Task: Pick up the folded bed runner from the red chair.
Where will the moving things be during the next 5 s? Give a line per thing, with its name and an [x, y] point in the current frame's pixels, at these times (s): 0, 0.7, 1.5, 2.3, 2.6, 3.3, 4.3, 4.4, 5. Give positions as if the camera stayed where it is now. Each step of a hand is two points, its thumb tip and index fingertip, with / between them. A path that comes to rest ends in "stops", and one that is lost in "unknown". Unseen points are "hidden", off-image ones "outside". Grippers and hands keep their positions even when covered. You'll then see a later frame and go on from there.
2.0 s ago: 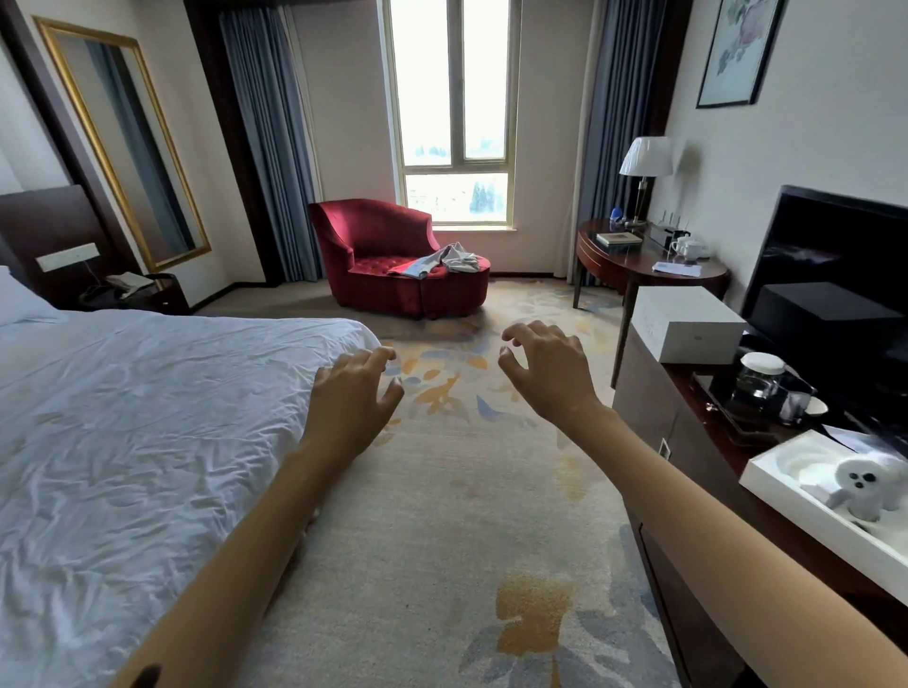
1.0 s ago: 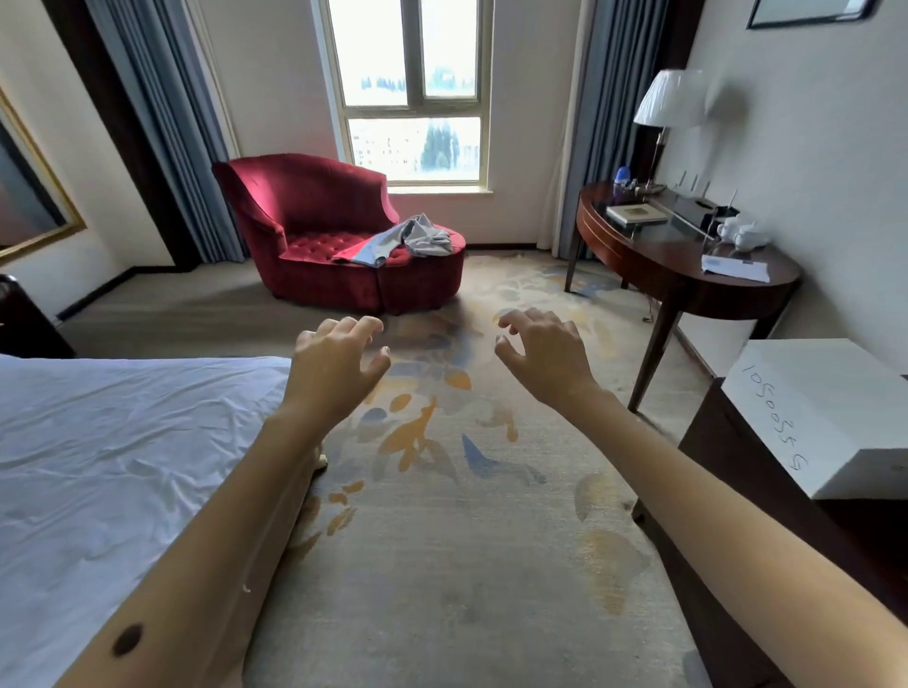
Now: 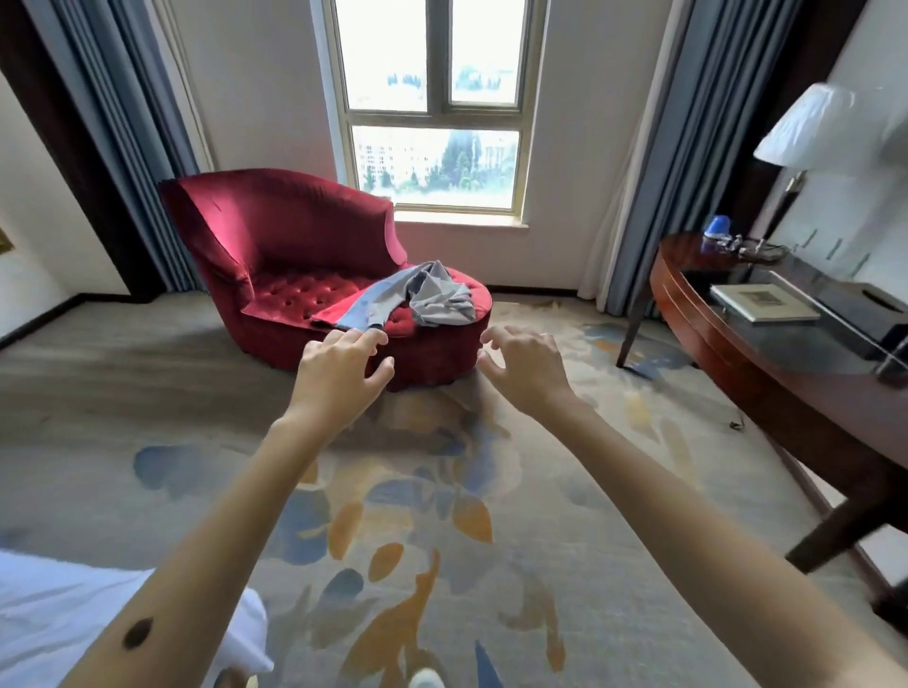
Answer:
blue-grey and red bed runner: [409, 295] [409, 295] [409, 295] [414, 291] [410, 299] [414, 273] [424, 293] [425, 297] [427, 312]
left hand: [389, 357]/[382, 339] [410, 225]/[407, 223] [404, 215]/[402, 216] [400, 281]/[399, 276] [396, 287]/[394, 288] [432, 260]/[429, 258] [429, 277]/[408, 282] [436, 284]/[411, 287] [430, 304]/[423, 304]
right hand: [480, 349]/[483, 339] [448, 223]/[451, 223] [434, 210]/[437, 213] [428, 264]/[426, 262] [423, 265]/[421, 269] [443, 248]/[444, 251] [428, 268]/[427, 261] [427, 273]/[427, 263] [429, 284]/[433, 278]

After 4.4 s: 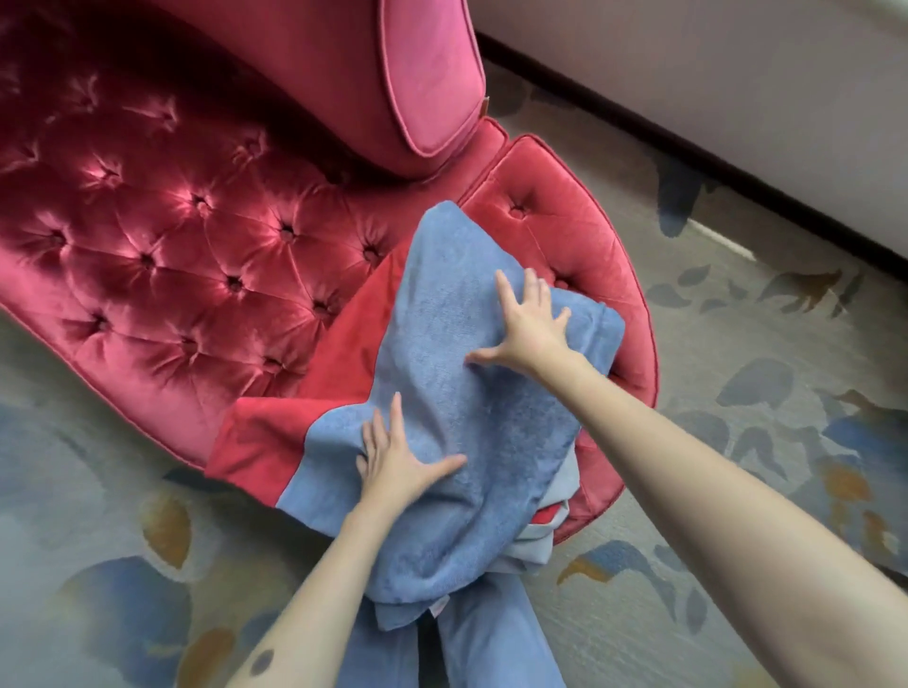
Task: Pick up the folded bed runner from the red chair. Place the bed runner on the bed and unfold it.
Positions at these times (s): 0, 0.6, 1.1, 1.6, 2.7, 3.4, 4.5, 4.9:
blue-grey and red bed runner: [440, 397] [443, 395] [399, 405] outside hidden hidden hidden outside
left hand: [465, 456]/[392, 391] [440, 442]/[423, 419] [358, 462]/[347, 438] outside unknown
right hand: [467, 360]/[501, 270] [478, 339]/[514, 292] [416, 341]/[452, 301] outside unknown

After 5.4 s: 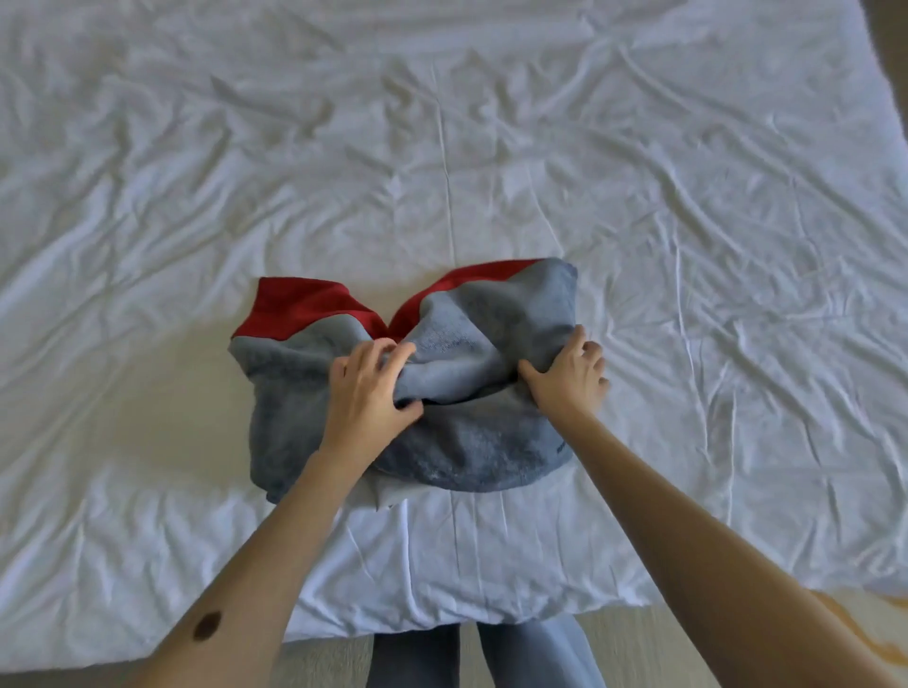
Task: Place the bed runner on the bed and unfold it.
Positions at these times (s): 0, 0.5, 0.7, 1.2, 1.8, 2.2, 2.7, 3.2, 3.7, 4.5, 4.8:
blue-grey and red bed runner: [426, 376] [415, 389] [407, 396] [216, 423] [257, 415] [237, 418] [259, 412] [265, 412] [205, 422] [193, 439] [242, 435]
left hand: [412, 399]/[409, 354] [286, 457]/[277, 469] [273, 466]/[270, 488] outside [53, 552]/[50, 565] [122, 437]/[105, 424] [374, 457]/[351, 424] [355, 420]/[345, 421] [167, 456]/[170, 457] [299, 390]/[304, 372] [411, 398]/[406, 375]
right hand: [524, 362]/[575, 333] [339, 358]/[353, 340] [355, 350]/[358, 350] [55, 321]/[69, 322] [143, 410]/[150, 407] [178, 350]/[186, 333] [370, 419]/[376, 389] [403, 401]/[400, 401] [239, 439]/[225, 440] [354, 372]/[358, 351] [458, 399]/[464, 371]

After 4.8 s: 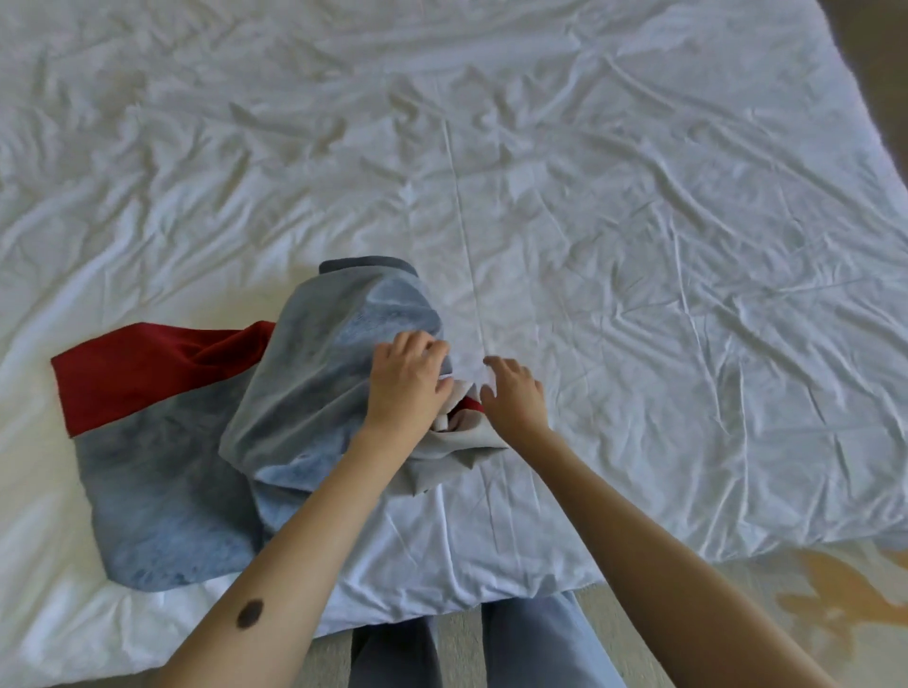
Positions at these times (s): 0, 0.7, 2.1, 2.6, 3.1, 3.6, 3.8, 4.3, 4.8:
blue-grey and red bed runner: [291, 426] [326, 404] [363, 406] [359, 403] [374, 393] [523, 319] [543, 357] [549, 367] [511, 346]
left hand: [446, 381]/[439, 361] [393, 286]/[389, 285] [374, 464]/[353, 435] [420, 323]/[410, 303] [414, 269]/[414, 282] [472, 173]/[467, 177] [492, 168]/[485, 171] [497, 215]/[486, 218] [500, 212]/[491, 211]
right hand: [486, 382]/[488, 357] [503, 342]/[490, 338] [594, 434]/[578, 416] [463, 298]/[471, 312] [492, 292]/[488, 302] [761, 309]/[757, 320] [783, 419]/[773, 422] [745, 433]/[760, 426] [630, 260]/[623, 244]

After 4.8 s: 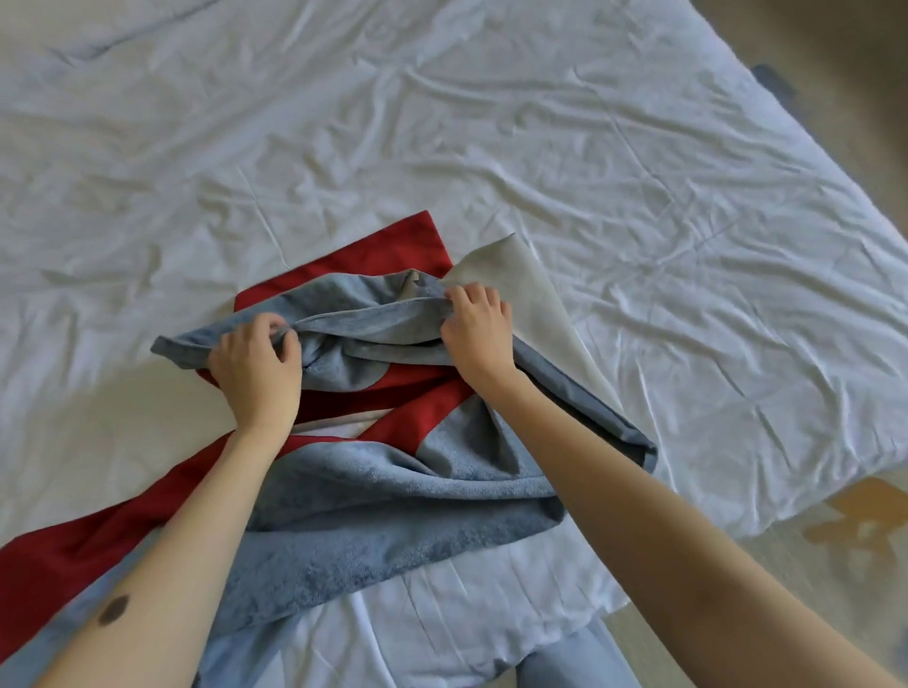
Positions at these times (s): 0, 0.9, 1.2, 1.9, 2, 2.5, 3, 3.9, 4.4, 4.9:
blue-grey and red bed runner: [369, 447] [386, 429] [462, 394] [580, 361] [595, 380] [572, 380] [549, 393] [618, 390] [572, 400] [485, 480]
left hand: [287, 328]/[282, 326] [347, 330]/[353, 326] [394, 219]/[397, 232] [798, 184]/[787, 193] [822, 266]/[813, 268] [678, 325]/[673, 317] [555, 292]/[543, 303] [721, 187]/[705, 195] [615, 215]/[611, 204] [249, 450]/[255, 435]
right hand: [460, 313]/[453, 294] [429, 281]/[435, 288] [596, 219]/[587, 231] [712, 383]/[705, 392] [719, 394]/[713, 401] [796, 324]/[782, 314] [720, 295]/[729, 309] outside [832, 314]/[857, 299] [407, 379]/[415, 352]

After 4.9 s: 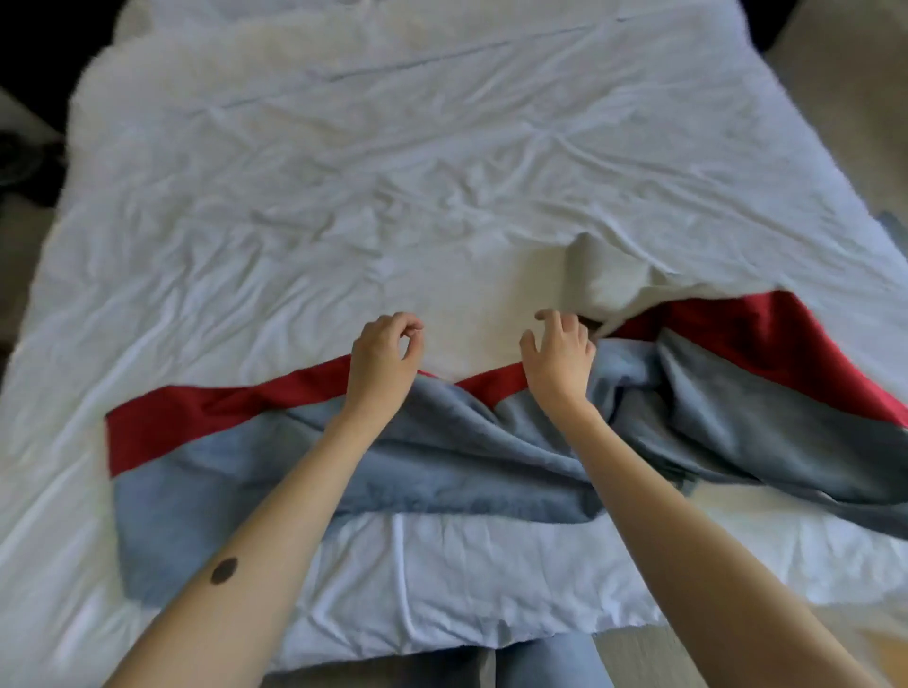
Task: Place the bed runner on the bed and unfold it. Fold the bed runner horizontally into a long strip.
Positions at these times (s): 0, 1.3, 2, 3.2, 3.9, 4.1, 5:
blue-grey and red bed runner: [553, 433] [553, 433] [241, 466] outside outside outside [66, 483]
left hand: [403, 338]/[407, 332] outside [121, 501]/[126, 512] outside outside outside [60, 534]/[73, 520]
right hand: [519, 334]/[528, 320] [116, 596]/[138, 572] [130, 531]/[136, 538] outside outside outside [82, 519]/[82, 523]

